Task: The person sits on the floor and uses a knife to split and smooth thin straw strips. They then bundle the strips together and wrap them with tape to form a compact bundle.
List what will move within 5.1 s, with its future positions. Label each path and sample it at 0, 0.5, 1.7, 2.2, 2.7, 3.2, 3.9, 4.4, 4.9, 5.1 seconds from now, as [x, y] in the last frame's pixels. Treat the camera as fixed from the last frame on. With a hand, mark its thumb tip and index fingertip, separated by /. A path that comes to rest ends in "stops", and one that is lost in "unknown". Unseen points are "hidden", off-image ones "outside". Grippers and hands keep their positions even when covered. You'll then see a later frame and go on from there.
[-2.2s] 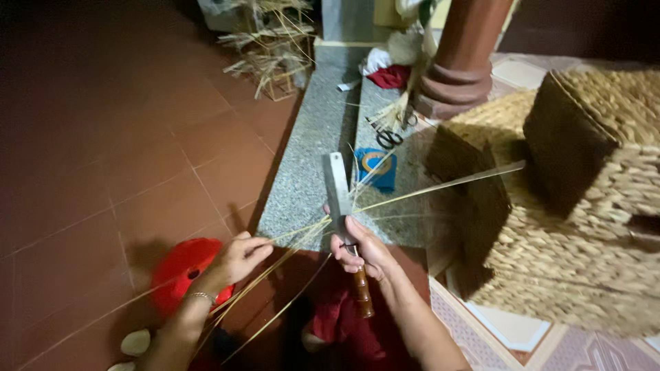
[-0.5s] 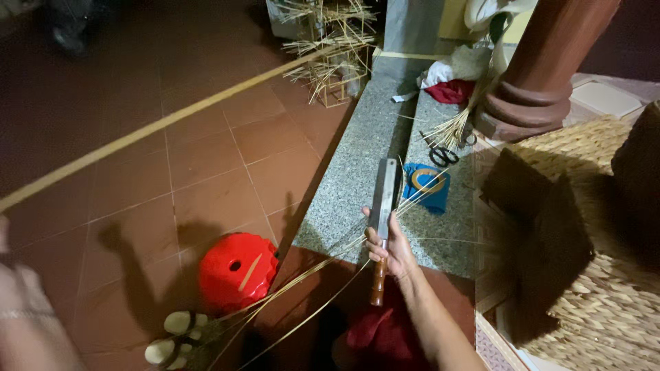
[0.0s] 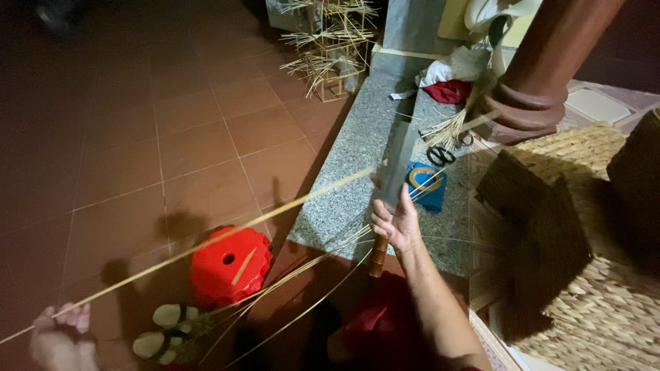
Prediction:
cleaver knife with wooden handle: [390, 191] [354, 216] [350, 232] [389, 220] [357, 235] [359, 241] [362, 241] stops
long thin straw strip: [222, 236] [253, 228] [290, 239] [224, 245] [230, 241] [230, 250] stops
left hand: [39, 314]/[46, 304] [172, 254]/[174, 245] [285, 238]/[289, 239] [315, 231]/[313, 230] [319, 231]/[320, 229] [325, 236]/[326, 237] [330, 240]/[329, 240] stops
right hand: [408, 183]/[373, 183] [366, 205]/[337, 210] [363, 226]/[346, 232] [401, 218]/[370, 207] [372, 232]/[341, 234] [377, 235]/[338, 238] [381, 236]/[341, 237] stops

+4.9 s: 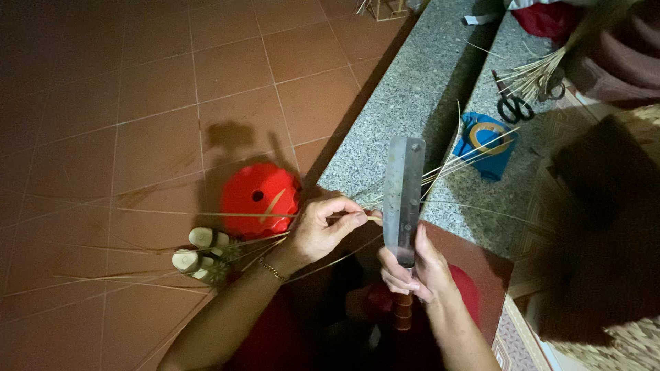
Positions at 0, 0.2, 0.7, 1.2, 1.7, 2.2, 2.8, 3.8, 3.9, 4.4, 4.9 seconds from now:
cleaver knife with wooden handle: [402, 225] [401, 223] [400, 223] [400, 224] [397, 222] [393, 219] [410, 213] [409, 209] [408, 209] [399, 212] [379, 218]
long thin straw strip: [247, 214] [247, 219] [249, 221] [250, 222] [249, 225] [252, 229] [257, 228] [277, 226] [277, 223] [277, 235] [282, 236]
left hand: [362, 217]/[362, 217] [362, 217]/[362, 218] [364, 218]/[361, 219] [369, 221]/[368, 220] [370, 222]/[370, 222] [372, 219]/[372, 221] [362, 211]/[356, 221] [356, 205]/[352, 215] stops
right hand: [427, 223]/[375, 217] [424, 224]/[373, 217] [422, 223]/[373, 218] [423, 221]/[375, 227] [420, 220]/[374, 221] [415, 216]/[374, 222] [430, 209]/[376, 218] [426, 202]/[378, 205] [430, 201]/[376, 200] [421, 205]/[370, 209] [398, 205]/[378, 246]

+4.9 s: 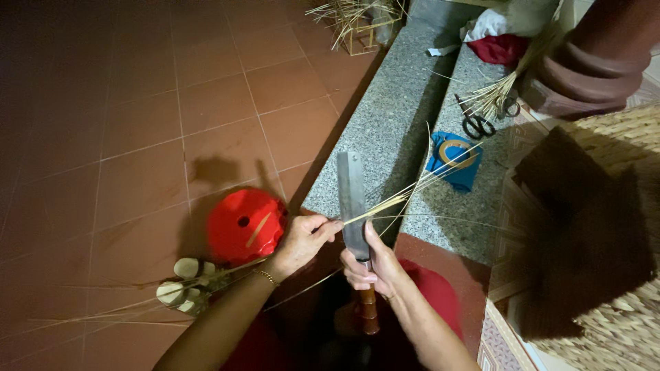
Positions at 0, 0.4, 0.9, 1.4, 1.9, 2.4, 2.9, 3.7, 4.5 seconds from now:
cleaver knife with wooden handle: [357, 233] [381, 221] [352, 236] [378, 223] [364, 231] [353, 236] [366, 223] [331, 251] [360, 233]
long thin straw strip: [268, 257] [286, 241] [289, 246] [312, 233] [332, 225] [338, 221] [311, 228] [349, 221] [345, 225]
left hand: [339, 225]/[335, 236] [326, 229]/[324, 236] [335, 228]/[332, 235] [319, 232]/[317, 240] [340, 223]/[338, 210] [358, 210]/[358, 209] [297, 190]/[301, 190] [359, 194]/[358, 179] [338, 229]/[337, 233]
right hand: [372, 220]/[358, 259] [397, 212]/[348, 218] [369, 221]/[338, 243] [396, 211]/[349, 216] [377, 215]/[353, 237] [363, 218]/[359, 253] [377, 208]/[359, 226] [336, 232]/[335, 263] [373, 221]/[343, 235]

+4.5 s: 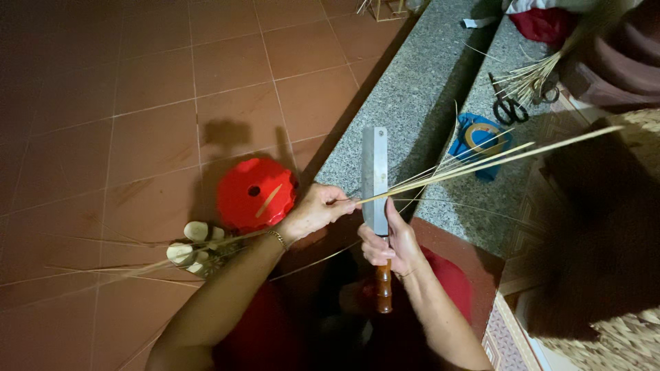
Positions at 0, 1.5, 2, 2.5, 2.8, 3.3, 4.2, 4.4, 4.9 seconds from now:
cleaver knife with wooden handle: [377, 211] [517, 152] [525, 148] [546, 141] [527, 151] [508, 157] [506, 143] [513, 146] [501, 146]
long thin straw strip: [361, 202] [380, 198] [381, 192] [427, 197] [479, 166] [495, 140] [387, 184] [367, 197] [342, 204]
left hand: [353, 205]/[351, 209] [307, 226]/[309, 225] [313, 222]/[313, 223] [356, 237]/[357, 239] [377, 211]/[377, 205] [535, 106]/[529, 98] [260, 142]/[268, 135] [203, 159]/[211, 154] [140, 165]/[152, 158]
right hand: [392, 200]/[359, 212] [544, 145]/[496, 158] [558, 132]/[509, 148] [573, 119]/[529, 144] [547, 132]/[510, 178] [524, 133]/[494, 161] [530, 128]/[497, 141] [536, 139]/[501, 144] [525, 143]/[485, 145]

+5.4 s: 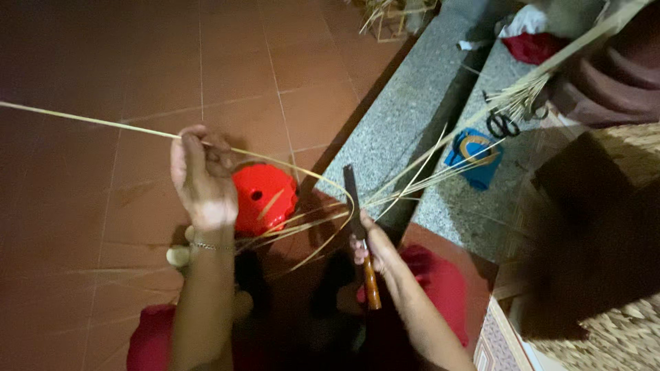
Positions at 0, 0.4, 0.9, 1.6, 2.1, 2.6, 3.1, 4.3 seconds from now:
cleaver knife with wooden handle: [359, 229] [355, 221] [457, 172] [431, 169] [440, 168] [456, 177] [472, 178] [387, 211]
long thin straw strip: [354, 209] [376, 186] [471, 152] [435, 144] [379, 177] [348, 204] [343, 212] [384, 196]
left hand: [187, 136]/[203, 131] [334, 166]/[321, 137] [402, 188]/[398, 166] [429, 129]/[426, 131] [296, 147]/[305, 149] [208, 186]/[221, 186] [180, 195]/[195, 193] [334, 182]/[330, 155]
right hand: [363, 209]/[355, 233] [361, 205]/[355, 220] [467, 157]/[448, 175] [437, 154]/[422, 169] [455, 155]/[429, 165] [471, 163]/[454, 185] [491, 165]/[472, 181] [391, 197]/[384, 208]

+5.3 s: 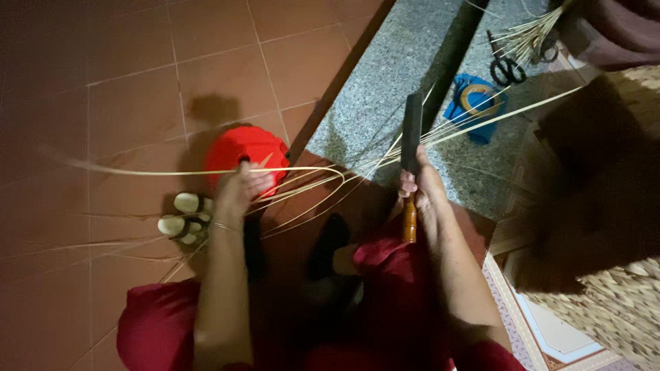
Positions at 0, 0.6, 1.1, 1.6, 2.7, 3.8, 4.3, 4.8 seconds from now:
cleaver knife with wooden handle: [409, 160] [413, 159] [501, 117] [365, 192] [363, 186] [414, 149] [324, 206] [325, 203]
long thin straw strip: [342, 177] [312, 197] [357, 163] [358, 171] [319, 188] [312, 177] [316, 185] [316, 185]
left hand: [249, 151]/[263, 159] [171, 187]/[180, 188] [188, 136]/[197, 131] [182, 139]/[195, 134] [241, 168]/[248, 168] [168, 146]/[172, 142] [173, 146]/[180, 143] [293, 165]/[300, 165]
right hand: [423, 145]/[408, 161] [426, 144]/[410, 159] [525, 101]/[488, 118] [371, 172]/[361, 189] [373, 169]/[360, 184] [427, 143]/[403, 150] [330, 188]/[323, 205] [327, 191]/[322, 201]

